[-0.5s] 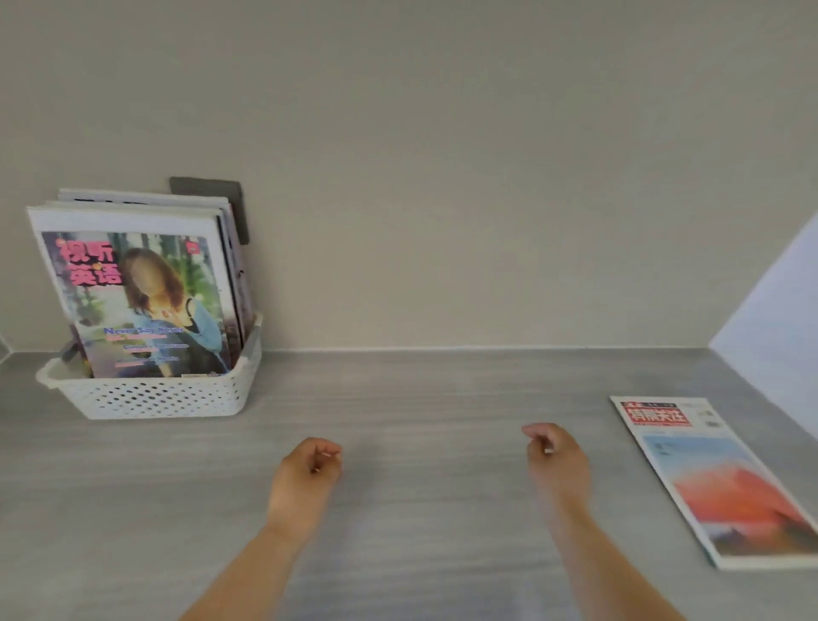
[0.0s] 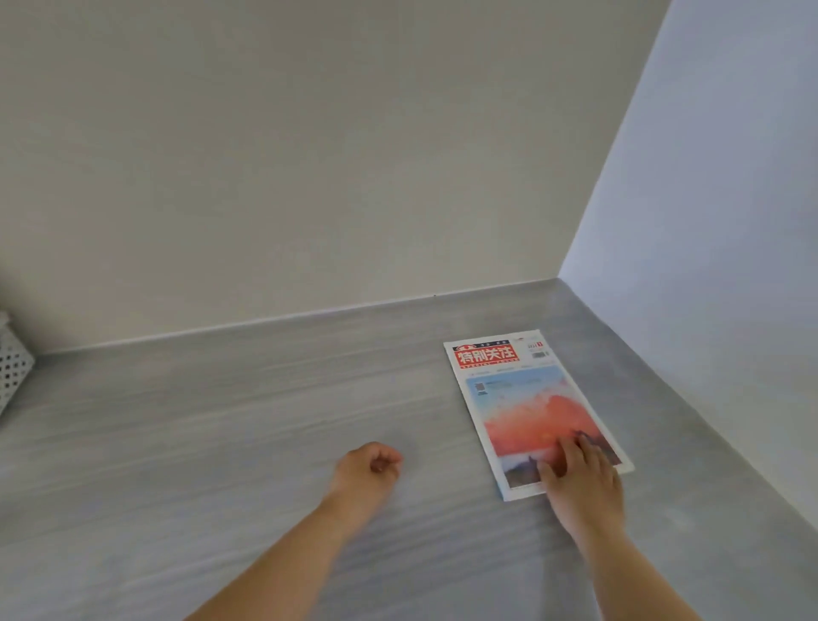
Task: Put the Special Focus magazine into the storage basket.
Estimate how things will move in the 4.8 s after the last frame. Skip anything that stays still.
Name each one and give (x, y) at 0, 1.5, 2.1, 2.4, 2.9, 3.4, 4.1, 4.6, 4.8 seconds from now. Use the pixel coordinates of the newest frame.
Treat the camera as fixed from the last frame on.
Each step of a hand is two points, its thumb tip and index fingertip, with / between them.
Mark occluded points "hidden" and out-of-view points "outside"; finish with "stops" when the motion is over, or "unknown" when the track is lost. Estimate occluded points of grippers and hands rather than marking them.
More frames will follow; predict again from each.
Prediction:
Special Focus magazine: (533, 407) (531, 384) (173, 335) outside outside outside outside outside outside
left hand: (391, 460)/(400, 452) (487, 356)/(490, 335) (29, 310)/(42, 271) outside outside outside outside outside outside
right hand: (543, 450)/(565, 424) (540, 450)/(558, 428) (234, 395)/(246, 373) outside outside outside outside outside outside

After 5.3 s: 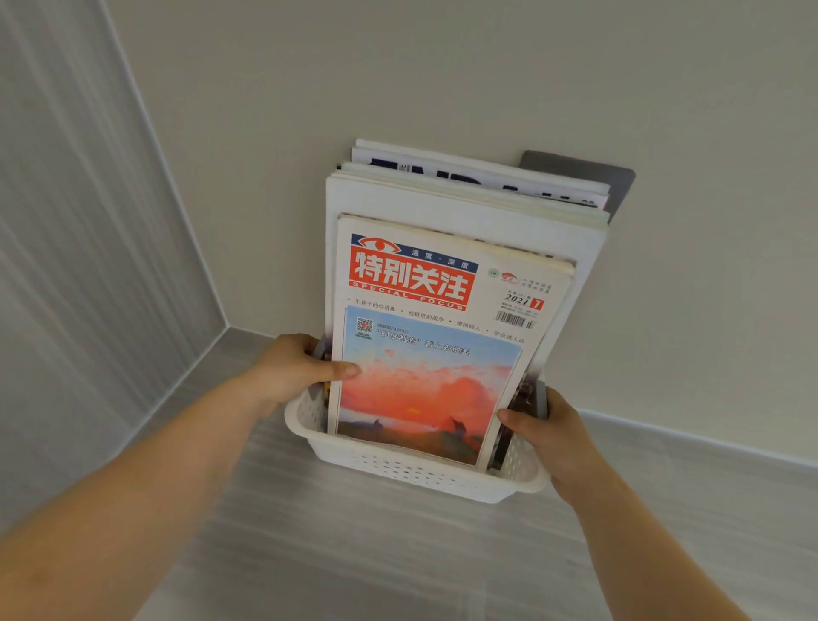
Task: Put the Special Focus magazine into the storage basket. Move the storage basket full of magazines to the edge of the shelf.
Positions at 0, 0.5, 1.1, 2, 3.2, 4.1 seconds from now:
Special Focus magazine: (435, 352) (412, 366) outside outside outside outside
white perforated basket of magazines: (419, 448) (394, 482) outside outside outside outside
left hand: (359, 369)/(348, 363) (315, 393)/(280, 399) outside unknown
right hand: (493, 421)/(500, 391) (483, 431)/(484, 410) outside outside outside outside

